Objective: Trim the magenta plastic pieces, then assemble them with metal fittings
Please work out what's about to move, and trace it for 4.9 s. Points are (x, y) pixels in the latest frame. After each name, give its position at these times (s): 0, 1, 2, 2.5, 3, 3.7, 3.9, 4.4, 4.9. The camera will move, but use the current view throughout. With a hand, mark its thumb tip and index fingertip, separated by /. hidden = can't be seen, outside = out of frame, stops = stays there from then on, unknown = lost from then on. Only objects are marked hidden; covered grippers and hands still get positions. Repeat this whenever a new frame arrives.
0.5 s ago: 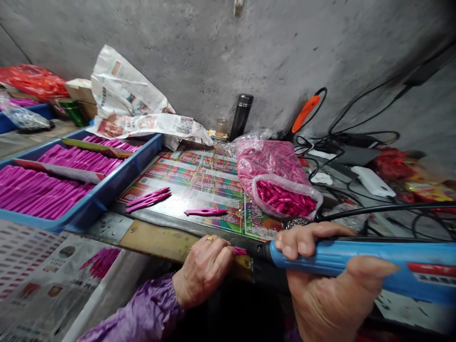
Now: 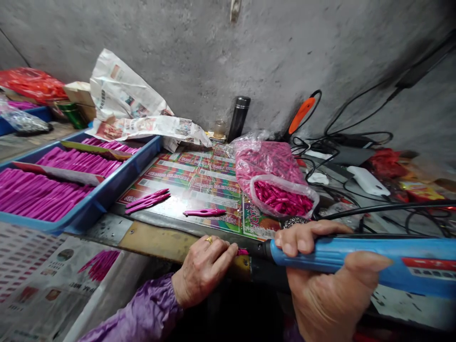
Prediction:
blue electric screwdriver: (370, 258) (366, 260) (365, 260) (370, 263) (369, 263) (361, 270) (357, 273) (365, 272) (370, 272)
right hand: (401, 260)/(320, 237) (401, 263)/(322, 239) (412, 267)/(325, 241) (417, 269)/(326, 242) (429, 273)/(325, 243) (422, 280)/(322, 251) (418, 290)/(319, 257) (449, 290)/(332, 254) (449, 288)/(332, 253)

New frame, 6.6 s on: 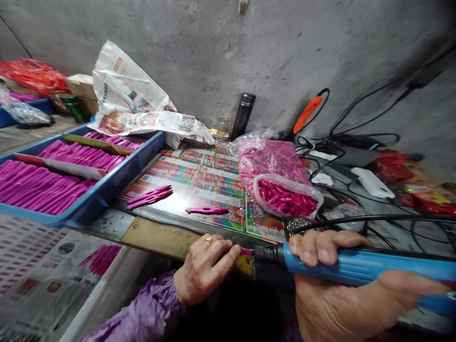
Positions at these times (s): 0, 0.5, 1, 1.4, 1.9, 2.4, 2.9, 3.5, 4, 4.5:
blue electric screwdriver: (378, 269) (380, 271) (383, 271) (385, 271) (380, 271) (380, 271) (378, 270) (377, 269) (373, 268) (365, 265)
right hand: outside/(341, 252) outside/(346, 254) outside/(343, 253) outside/(344, 252) outside/(345, 253) (449, 278)/(345, 251) (451, 279)/(344, 254) outside/(339, 251) (446, 276)/(335, 253) (419, 267)/(332, 249)

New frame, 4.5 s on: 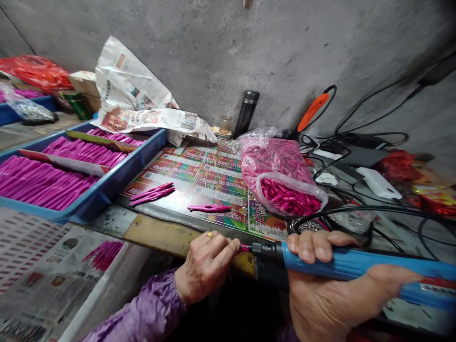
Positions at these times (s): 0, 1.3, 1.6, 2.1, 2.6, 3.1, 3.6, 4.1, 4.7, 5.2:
blue electric screwdriver: (372, 267) (384, 268) (384, 268) (390, 270) (391, 270) (398, 273) (396, 294) (340, 297) (294, 287) (283, 279)
magenta plastic piece: (242, 248) (241, 249) (244, 249) (243, 249) (244, 248) (240, 247) (230, 258) (205, 270) (203, 290) (206, 281)
left hand: (232, 249)/(241, 244) (233, 251)/(240, 249) (232, 252)/(242, 243) (231, 254)/(241, 247) (232, 252)/(243, 248) (233, 250)/(240, 247) (229, 260)/(236, 258) (218, 268)/(216, 272) (218, 272)/(214, 276) (219, 267)/(213, 276)
right hand: (431, 271)/(337, 250) (440, 266)/(347, 248) (437, 266)/(347, 249) (455, 270)/(352, 248) outside/(350, 250) outside/(356, 252) outside/(340, 262) (349, 298)/(291, 262) (286, 300)/(258, 259) (288, 298)/(256, 256)

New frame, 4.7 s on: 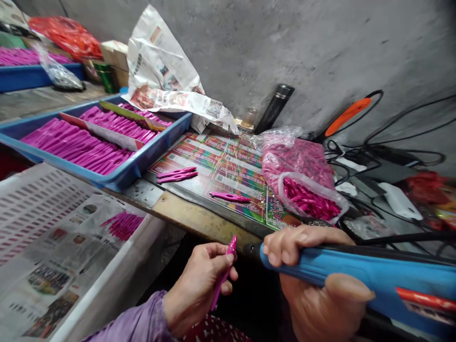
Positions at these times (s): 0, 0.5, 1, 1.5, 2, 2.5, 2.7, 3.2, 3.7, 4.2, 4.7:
blue electric screwdriver: (362, 274) (348, 265) (347, 267) (330, 253) (336, 258) (321, 251) (320, 250) (316, 249) (301, 234) (358, 260) (380, 252)
magenta plastic piece: (226, 268) (227, 261) (227, 258) (229, 249) (229, 248) (228, 248) (229, 247) (228, 247) (228, 248) (225, 254) (191, 177)
left hand: (245, 254)/(234, 258) (242, 251)/(231, 258) (244, 251)/(232, 258) (245, 250)/(233, 259) (242, 251)/(232, 257) (243, 250)/(232, 258) (241, 252)/(232, 258) (238, 252)/(232, 257) (241, 249)/(232, 259) (226, 253)/(225, 258) (191, 183)/(193, 181)
right hand: (363, 281)/(308, 246) (366, 280)/(305, 244) (367, 282)/(305, 244) (329, 260)/(288, 239) (337, 267)/(288, 232) (320, 263)/(280, 230) (323, 259)/(282, 228) (321, 258)/(281, 230) (285, 247)/(262, 224) (411, 294)/(315, 237) (406, 254)/(331, 230)

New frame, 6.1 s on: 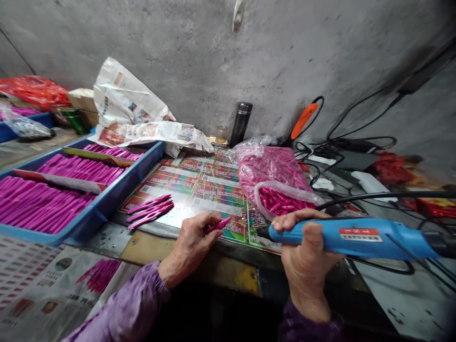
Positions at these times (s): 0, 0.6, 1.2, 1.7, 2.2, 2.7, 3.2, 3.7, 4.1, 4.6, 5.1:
blue electric screwdriver: (341, 237) (356, 256) (350, 260) (350, 259) (348, 241) (322, 221) (348, 251) (356, 262) (360, 267) (361, 269) (357, 264)
magenta plastic piece: (217, 226) (235, 255) (231, 256) (235, 256) (236, 258) (235, 258) (236, 259) stops
left hand: (221, 231)/(222, 230) (227, 254)/(230, 262) (227, 257)/(227, 269) (231, 259)/(237, 254) (226, 263)/(236, 256) (226, 264)/(235, 256) (227, 265)/(237, 256) (227, 264)/(236, 257) (227, 265)/(235, 259) (227, 265)/(233, 264) (227, 264)/(236, 254)
right hand: (311, 220)/(302, 218) (381, 252)/(320, 236) (384, 262)/(311, 240) (391, 266)/(310, 241) (332, 227)/(307, 222) (294, 209)/(291, 208) (350, 244)/(308, 229) (389, 269)/(314, 240) (398, 274)/(316, 242) (412, 281)/(315, 243) (395, 276)/(308, 240)

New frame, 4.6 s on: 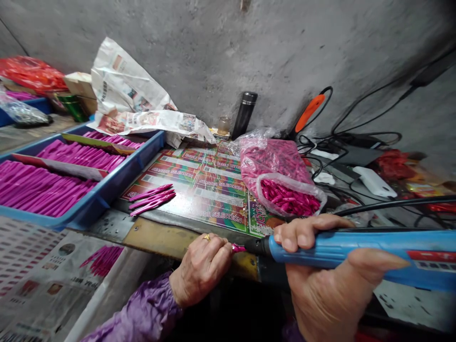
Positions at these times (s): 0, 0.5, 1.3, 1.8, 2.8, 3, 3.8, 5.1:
blue electric screwdriver: (368, 253) (364, 248) (377, 259) (366, 296) (298, 292) (293, 290) (287, 285) (268, 274)
magenta plastic piece: (235, 248) (238, 248) (237, 244) (211, 266) (204, 288) (206, 288) (208, 282) (213, 270)
left hand: (228, 252)/(234, 251) (228, 251)/(238, 241) (228, 247)/(235, 244) (221, 268)/(221, 269) (219, 274)/(212, 278) (221, 274)/(212, 277) (221, 269)/(212, 279) (219, 272)/(215, 278)
right hand: (424, 262)/(319, 230) (406, 257)/(313, 227) outside/(332, 235) unknown

